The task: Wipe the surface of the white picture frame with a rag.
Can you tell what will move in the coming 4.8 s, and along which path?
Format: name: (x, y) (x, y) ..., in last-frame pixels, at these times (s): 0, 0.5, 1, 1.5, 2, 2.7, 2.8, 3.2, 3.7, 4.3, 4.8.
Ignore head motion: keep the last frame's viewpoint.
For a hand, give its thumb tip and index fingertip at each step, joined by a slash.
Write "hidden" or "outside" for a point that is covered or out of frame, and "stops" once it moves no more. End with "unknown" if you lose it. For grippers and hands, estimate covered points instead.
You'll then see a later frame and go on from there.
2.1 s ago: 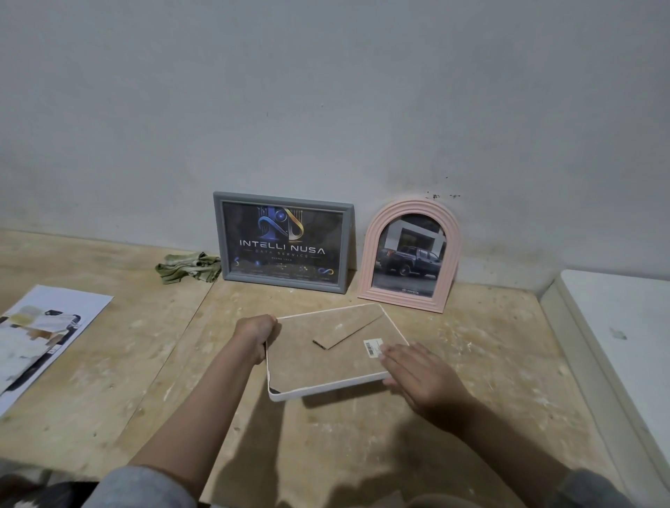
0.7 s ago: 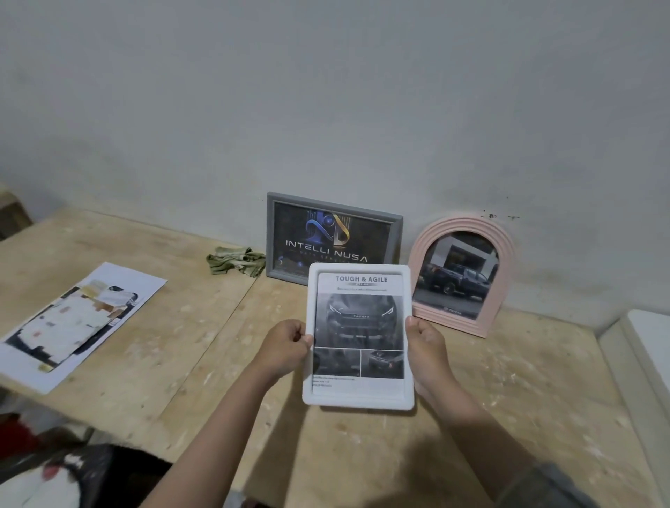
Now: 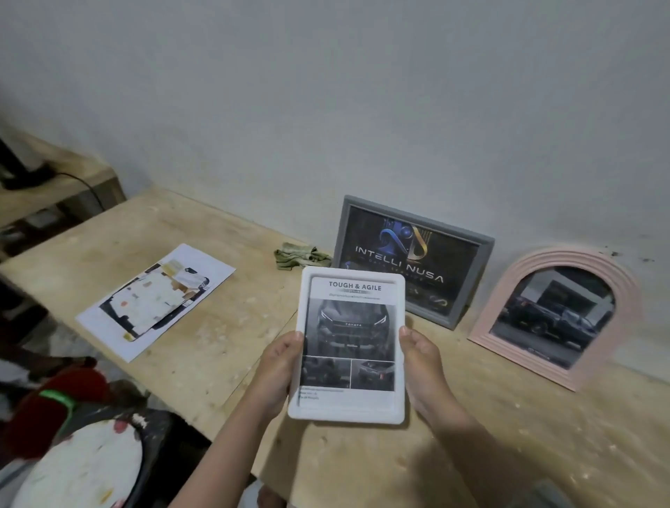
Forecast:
white picture frame: (350, 345) (222, 295) (195, 272) (221, 248) (255, 234) (278, 227) (277, 226) (284, 234) (280, 229) (286, 230) (280, 227)
green rag: (301, 257) (301, 257) (290, 255) (240, 209) (283, 272) (311, 243) (305, 267) (299, 206) (270, 259) (301, 194) (262, 277)
left hand: (303, 332)/(319, 347) (174, 295)/(194, 302) (153, 273)/(170, 279) (188, 248)/(188, 257) (222, 229)/(224, 236) (244, 216)/(249, 229) (244, 217)/(247, 228) (254, 221)/(250, 234) (247, 216)/(245, 228) (250, 213)/(250, 230) (244, 214)/(252, 230)
right hand: (401, 328)/(384, 336) (290, 262)/(296, 254) (299, 257)/(293, 254) (263, 214)/(244, 195) (301, 285)/(289, 267) (327, 253)/(317, 234) (321, 278)/(308, 260) (317, 221)/(303, 200) (288, 271)/(269, 245) (321, 220)/(302, 187) (285, 274)/(260, 261)

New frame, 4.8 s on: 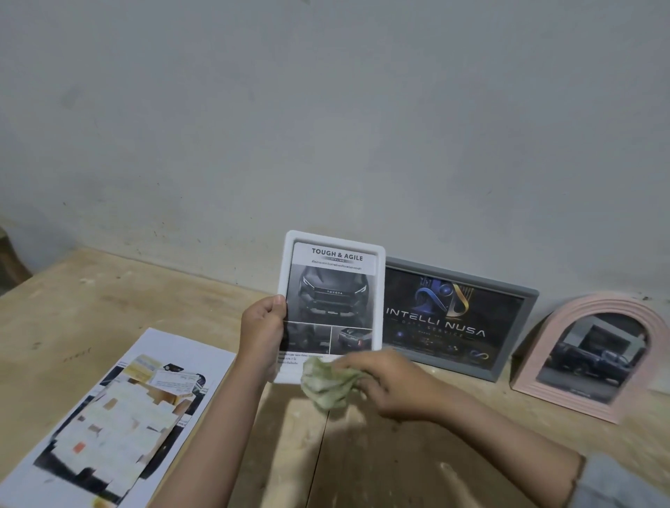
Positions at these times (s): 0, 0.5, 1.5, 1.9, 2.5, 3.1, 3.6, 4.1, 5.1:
white picture frame: (331, 309) (353, 323) (345, 314) (338, 313) (330, 324) (324, 328) (315, 310) (321, 293) (346, 326)
green rag: (331, 383) (335, 300) (326, 321) (317, 381) (347, 293) (355, 267) (367, 261) (365, 325) (335, 256)
left hand: (281, 297)/(294, 316) (308, 308)/(317, 320) (300, 300)/(300, 319) (292, 312)/(291, 328) (286, 300)/(302, 316) (270, 306)/(282, 319) (263, 285)/(276, 298) (270, 275)/(277, 294) (309, 306)/(314, 311)
right hand: (363, 375)/(327, 362) (363, 328)/(331, 289) (352, 345)/(316, 313) (343, 382)/(312, 379) (386, 300)/(344, 278) (379, 268)/(349, 259) (403, 266)/(369, 255) (393, 339)/(358, 318) (360, 288)/(333, 239)

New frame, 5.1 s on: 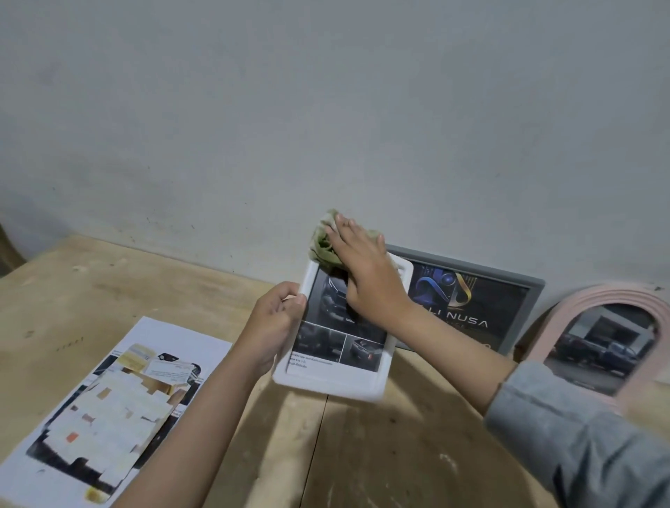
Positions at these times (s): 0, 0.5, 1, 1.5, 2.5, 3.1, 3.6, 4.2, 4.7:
white picture frame: (344, 316) (348, 303) (333, 308) (316, 299) (231, 306) (248, 311) (416, 340) outside outside
green rag: (332, 243) (308, 291) (306, 362) (321, 379) (313, 323) (318, 318) (295, 310) stops
left hand: (306, 295)/(310, 301) (316, 322)/(321, 289) (290, 306)/(301, 299) (270, 306)/(283, 300) (171, 311)/(184, 298) (191, 314)/(207, 301) (360, 324)/(382, 311) outside outside
right hand: (359, 277)/(330, 225) (341, 322)/(297, 287) (336, 377)/(290, 357) (373, 390)/(308, 378) (340, 321)/(303, 296) (325, 298)/(317, 289) (451, 355)/(463, 324) outside outside

